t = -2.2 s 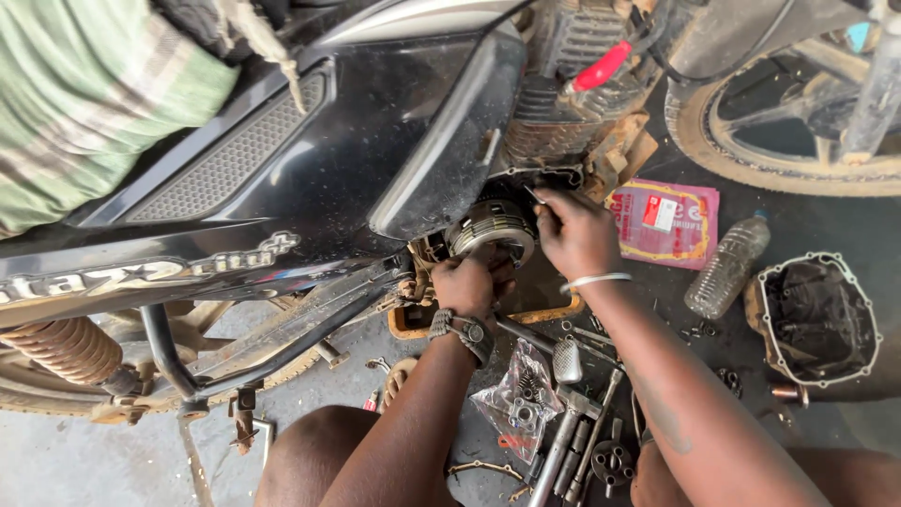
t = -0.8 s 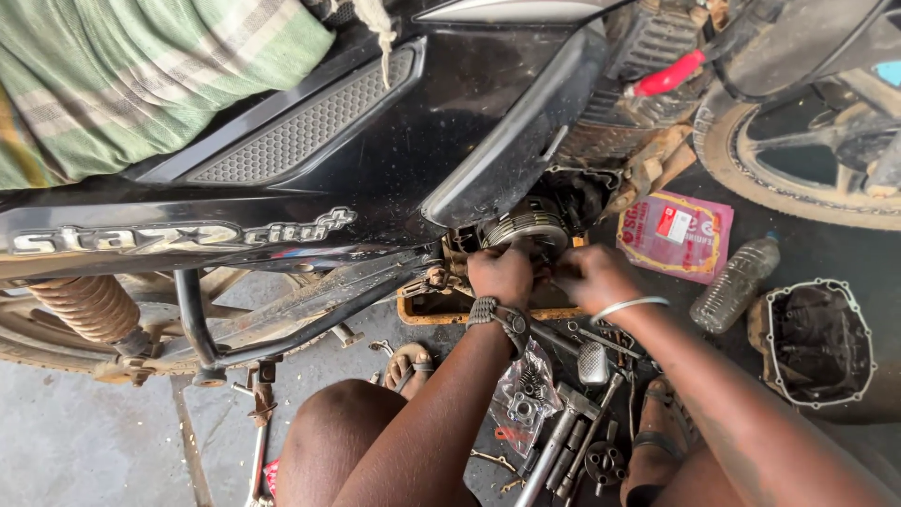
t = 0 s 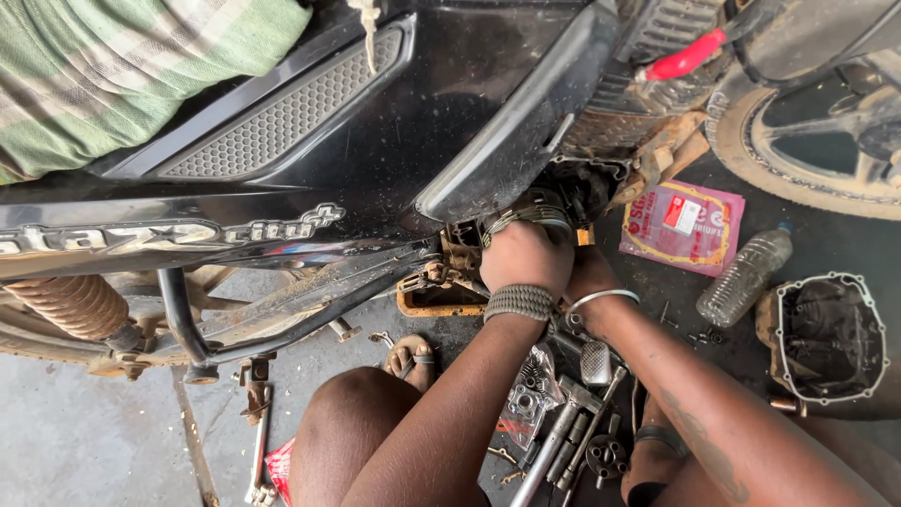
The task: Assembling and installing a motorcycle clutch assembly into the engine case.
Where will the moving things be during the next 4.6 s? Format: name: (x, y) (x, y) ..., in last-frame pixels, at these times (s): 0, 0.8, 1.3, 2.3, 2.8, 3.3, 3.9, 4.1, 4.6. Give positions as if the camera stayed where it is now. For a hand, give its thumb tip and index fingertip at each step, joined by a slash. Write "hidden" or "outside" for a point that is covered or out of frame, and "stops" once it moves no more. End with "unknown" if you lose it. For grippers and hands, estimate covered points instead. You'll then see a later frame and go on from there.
left hand: (558, 232)/(540, 251) (558, 230)/(531, 253) (559, 231)/(534, 252) (555, 223)/(531, 251) (555, 228)/(531, 254) (556, 234)/(532, 254) (543, 229)/(526, 248) (534, 228)/(529, 250) (515, 228)/(528, 234)
right hand: (553, 265)/(548, 269) (583, 244)/(583, 236) (591, 216)/(572, 190) (569, 208)/(576, 229) (575, 213)/(585, 210) (582, 212)/(577, 186) (589, 220)/(577, 189) stops

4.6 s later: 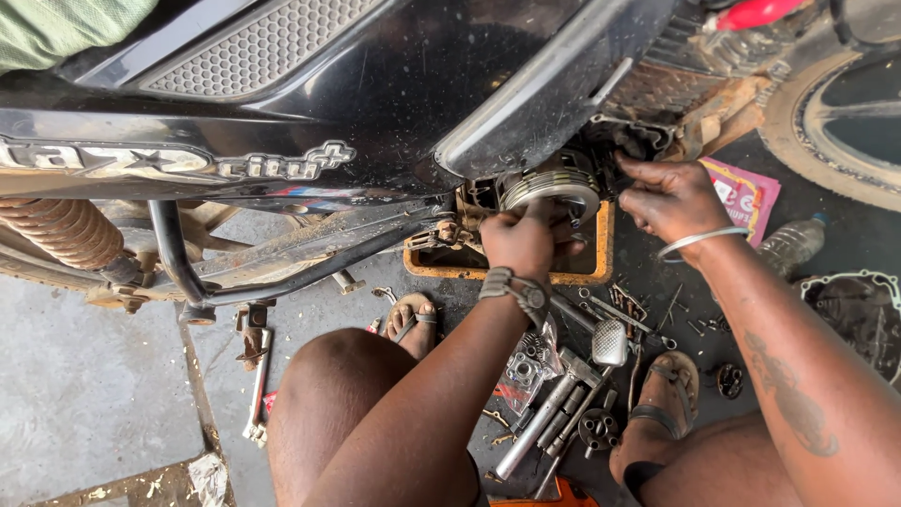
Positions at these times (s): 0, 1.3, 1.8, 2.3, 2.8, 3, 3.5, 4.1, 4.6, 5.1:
left hand: (545, 194)/(559, 203) (559, 192)/(562, 214) (559, 194)/(557, 222) (561, 194)/(555, 217) (562, 195)/(555, 222) (560, 193)/(553, 217) (558, 194)/(561, 220) (561, 192)/(558, 218) (559, 191)/(560, 218) (545, 191)/(553, 202)
right hand: (624, 198)/(618, 166) (622, 203)/(622, 158) (622, 167)/(621, 144) (630, 165)/(598, 146) (633, 161)/(614, 147) (635, 162)/(625, 151) (613, 181)/(607, 166) (606, 176)/(600, 152) (605, 171)/(603, 146) (601, 173)/(599, 152)

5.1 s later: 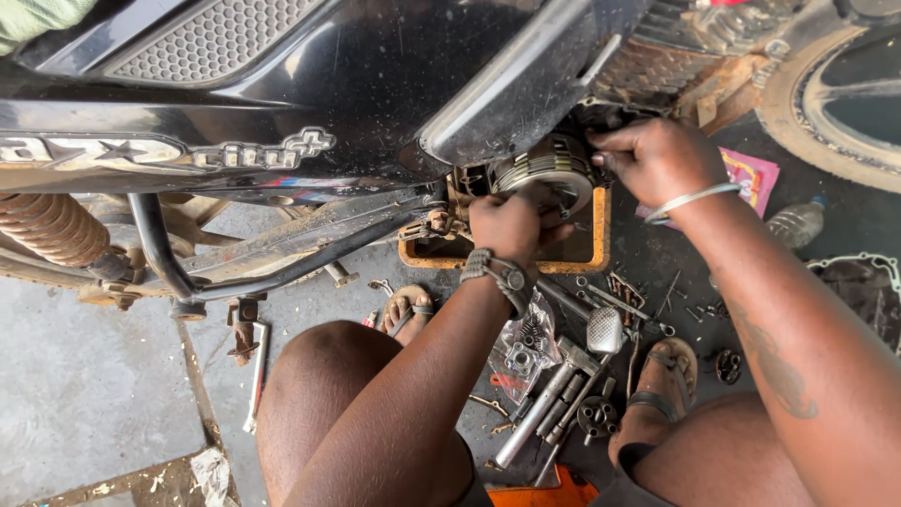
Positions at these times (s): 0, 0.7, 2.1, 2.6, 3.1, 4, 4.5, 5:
left hand: (539, 182)/(548, 194) (558, 178)/(548, 204) (529, 189)/(541, 191) (527, 193)/(537, 196) (533, 186)/(540, 193) (541, 185)/(539, 208) (526, 191)/(538, 193) (542, 187)/(539, 204)

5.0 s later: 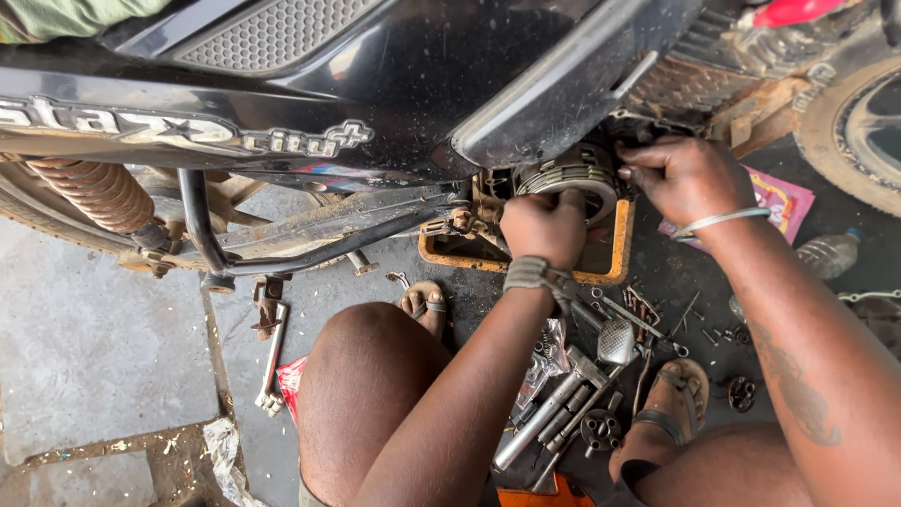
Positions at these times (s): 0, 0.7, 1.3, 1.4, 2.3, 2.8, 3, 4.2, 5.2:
right hand: (624, 175)/(623, 152) (625, 177)/(623, 154) (625, 175)/(621, 154) (623, 178)/(620, 158) (631, 175)/(629, 152) (626, 168)/(627, 147) (625, 171)/(622, 157) (605, 216)/(619, 222) (638, 191)/(639, 177)

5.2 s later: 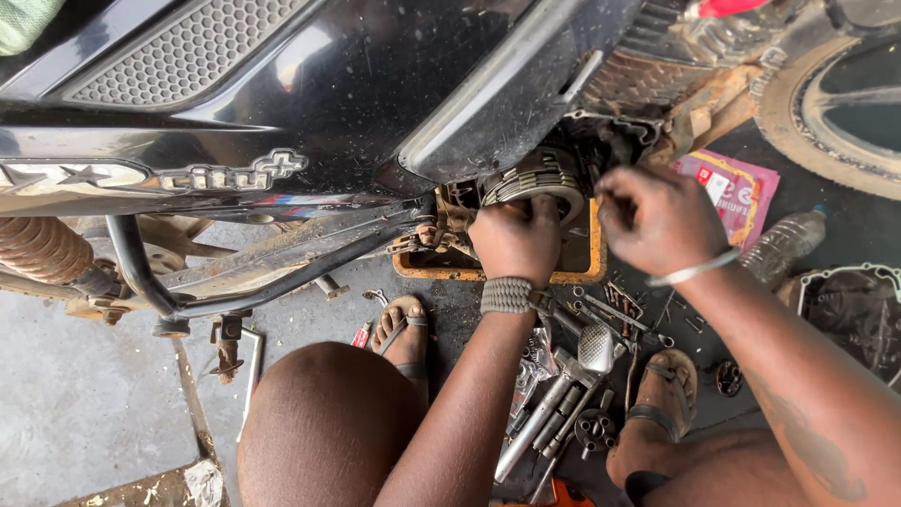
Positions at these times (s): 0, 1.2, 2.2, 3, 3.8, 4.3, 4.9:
left hand: (542, 195)/(541, 214) (524, 194)/(538, 220) (521, 208)/(546, 228) (526, 206)/(524, 233) stops
right hand: (606, 198)/(605, 183) (548, 222)/(552, 204) (554, 207)/(561, 211) (565, 201)/(571, 213) (559, 209)/(563, 224) (566, 202)/(573, 221) (614, 165)/(594, 135)

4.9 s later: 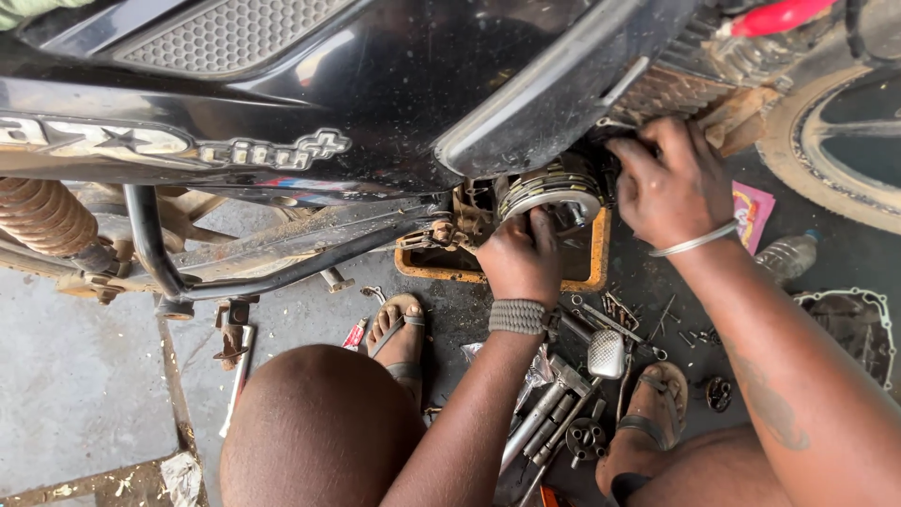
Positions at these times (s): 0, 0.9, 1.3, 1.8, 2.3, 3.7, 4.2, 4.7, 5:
left hand: (540, 206)/(534, 233) (542, 208)/(537, 232) (541, 208)/(538, 234) (543, 208)/(539, 236) (543, 209)/(540, 236) (557, 200)/(539, 222) (555, 199)/(543, 221) (555, 199)/(542, 219) (561, 198)/(546, 215)
right hand: (632, 176)/(615, 144) (622, 165)/(616, 150) (618, 160)/(615, 136) (614, 157)/(612, 148) (616, 193)/(609, 158) (611, 175)/(605, 162) (614, 151)/(607, 141) (612, 174)/(606, 148) (616, 178)/(610, 148)

